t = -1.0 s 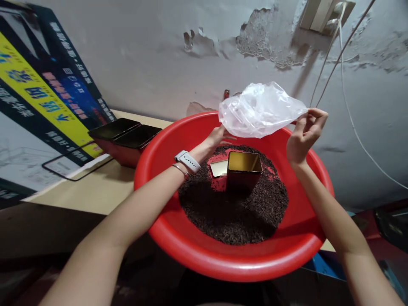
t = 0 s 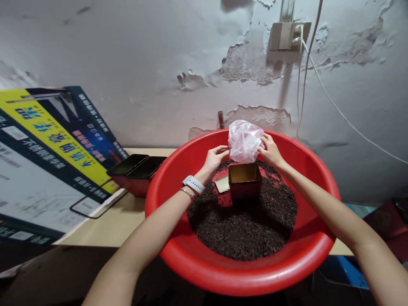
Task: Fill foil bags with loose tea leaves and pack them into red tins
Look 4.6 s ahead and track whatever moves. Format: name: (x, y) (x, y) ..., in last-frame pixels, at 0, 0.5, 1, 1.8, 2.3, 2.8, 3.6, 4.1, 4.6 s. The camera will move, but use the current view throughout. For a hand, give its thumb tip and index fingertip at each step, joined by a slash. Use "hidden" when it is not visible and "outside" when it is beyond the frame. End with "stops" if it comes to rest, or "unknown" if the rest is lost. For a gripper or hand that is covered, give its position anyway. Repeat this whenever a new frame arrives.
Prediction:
translucent plastic bag: (244, 141) (239, 143) (250, 132) (236, 141) (249, 136) (287, 131) (256, 119) (261, 129) (259, 125)
left hand: (234, 150)/(231, 149) (239, 147)/(237, 149) (222, 140)/(231, 148) (234, 154)/(225, 140) (221, 151)/(219, 147) (201, 147)/(198, 146) (230, 147)/(232, 150) (236, 160)/(239, 160) (239, 156)/(239, 154)
right hand: (257, 147)/(254, 140) (244, 151)/(247, 144) (269, 138)/(268, 136) (249, 161)/(243, 160) (273, 144)/(272, 141) (309, 147)/(309, 141) (280, 127)/(278, 124) (283, 129)/(283, 125) (279, 130)/(280, 129)

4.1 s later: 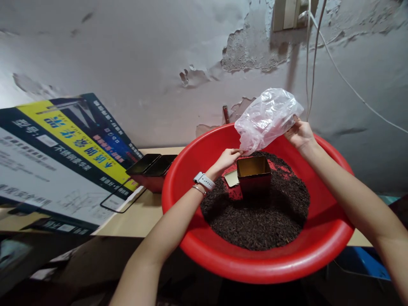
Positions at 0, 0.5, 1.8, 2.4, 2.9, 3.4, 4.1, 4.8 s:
translucent plastic bag: (268, 119) (265, 116) (269, 118) (268, 118) (260, 128) (234, 153) (252, 147) (235, 124)
left hand: (244, 153)/(247, 153) (247, 149)/(246, 147) (217, 138)/(219, 139) (217, 138)/(218, 138) (217, 136)/(218, 138) (223, 138)/(224, 138) (242, 146)/(245, 145) (242, 130)/(248, 131)
right hand: (292, 117)/(291, 113) (288, 119)/(288, 117) (305, 121)/(311, 113) (307, 120)/(309, 113) (309, 121)/(316, 117) (262, 141)/(260, 139) (247, 160)/(244, 148) (255, 135)/(257, 121)

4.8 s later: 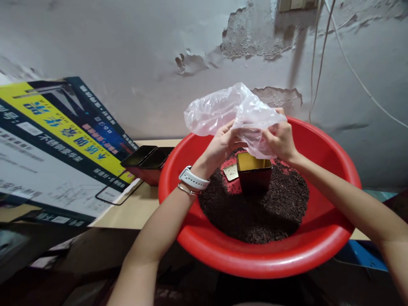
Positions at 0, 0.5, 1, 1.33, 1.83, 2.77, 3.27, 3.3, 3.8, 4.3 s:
translucent plastic bag: (236, 115) (276, 168) (265, 162) (268, 179) (261, 169) (250, 136) (246, 148) (246, 148) (254, 143) (249, 145)
left hand: (244, 121)/(250, 123) (286, 201)/(288, 202) (282, 185)/(286, 188) (280, 199)/(279, 207) (251, 151)/(248, 159) (226, 131)/(233, 124) (239, 133)/(242, 143) (239, 134)/(242, 145) (246, 147)/(251, 151) (228, 145)/(225, 151)
right hand: (257, 127)/(260, 112) (277, 153)/(263, 161) (254, 152)/(250, 152) (253, 172)/(260, 174) (248, 163)/(247, 161) (270, 129)/(261, 122) (250, 140)/(243, 145) (250, 142)/(243, 144) (268, 135)/(263, 133) (270, 140)/(266, 143)

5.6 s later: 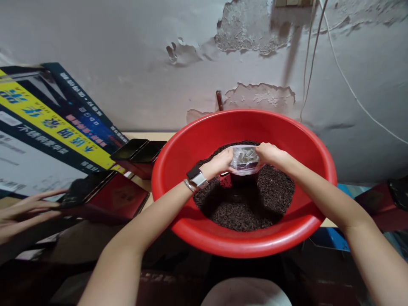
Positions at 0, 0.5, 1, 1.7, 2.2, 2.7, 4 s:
left hand: (238, 172)/(238, 151) (237, 165)/(241, 149) (228, 149)/(233, 151) (226, 150)/(231, 153) (225, 144)/(227, 145) (234, 161)/(234, 161) (228, 157)/(226, 161)
right hand: (258, 170)/(257, 157) (249, 151)/(252, 153) (253, 147)/(251, 149) (252, 146)/(260, 147) (262, 150)/(262, 150) (259, 163)/(257, 159) (259, 146)/(259, 152)

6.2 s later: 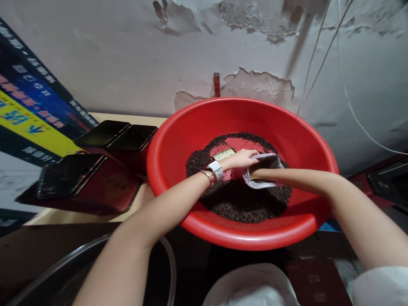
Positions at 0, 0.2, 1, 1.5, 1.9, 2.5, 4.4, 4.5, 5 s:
translucent plastic bag: (263, 169) (257, 160) (254, 148) (253, 148) (253, 150) (250, 151) (259, 171) (258, 170) (255, 162)
open red tin with gold interior: (261, 173) (256, 168) (251, 162) (250, 162) (250, 163) (248, 161) (256, 175) (255, 174) (253, 167)
left hand: (257, 161)/(259, 158) (251, 153)/(249, 154) (241, 161)/(241, 163) (247, 160)/(236, 166) (239, 162)/(235, 163) (234, 146)/(231, 150) (245, 161)/(250, 157) (246, 161)/(251, 157) (242, 153)/(245, 152)

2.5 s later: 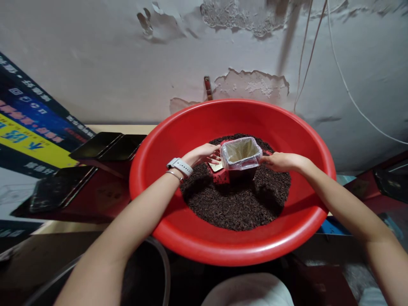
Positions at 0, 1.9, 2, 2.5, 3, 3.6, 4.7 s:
translucent plastic bag: (241, 153) (249, 174) (248, 174) (246, 165) (244, 160) (246, 163) (241, 154)
open red tin with gold interior: (242, 163) (249, 178) (248, 178) (246, 170) (244, 165) (246, 168) (240, 162)
left hand: (224, 149)/(222, 154) (234, 165)/(239, 161) (234, 165)/(240, 161) (231, 157)/(235, 155) (229, 154)/(233, 152) (232, 156)/(235, 154) (225, 152)/(229, 149)
right hand: (268, 165)/(259, 164) (254, 209)/(250, 210) (250, 220)/(241, 218) (247, 220)/(235, 199) (248, 216)/(238, 195) (243, 217)/(234, 206) unknown

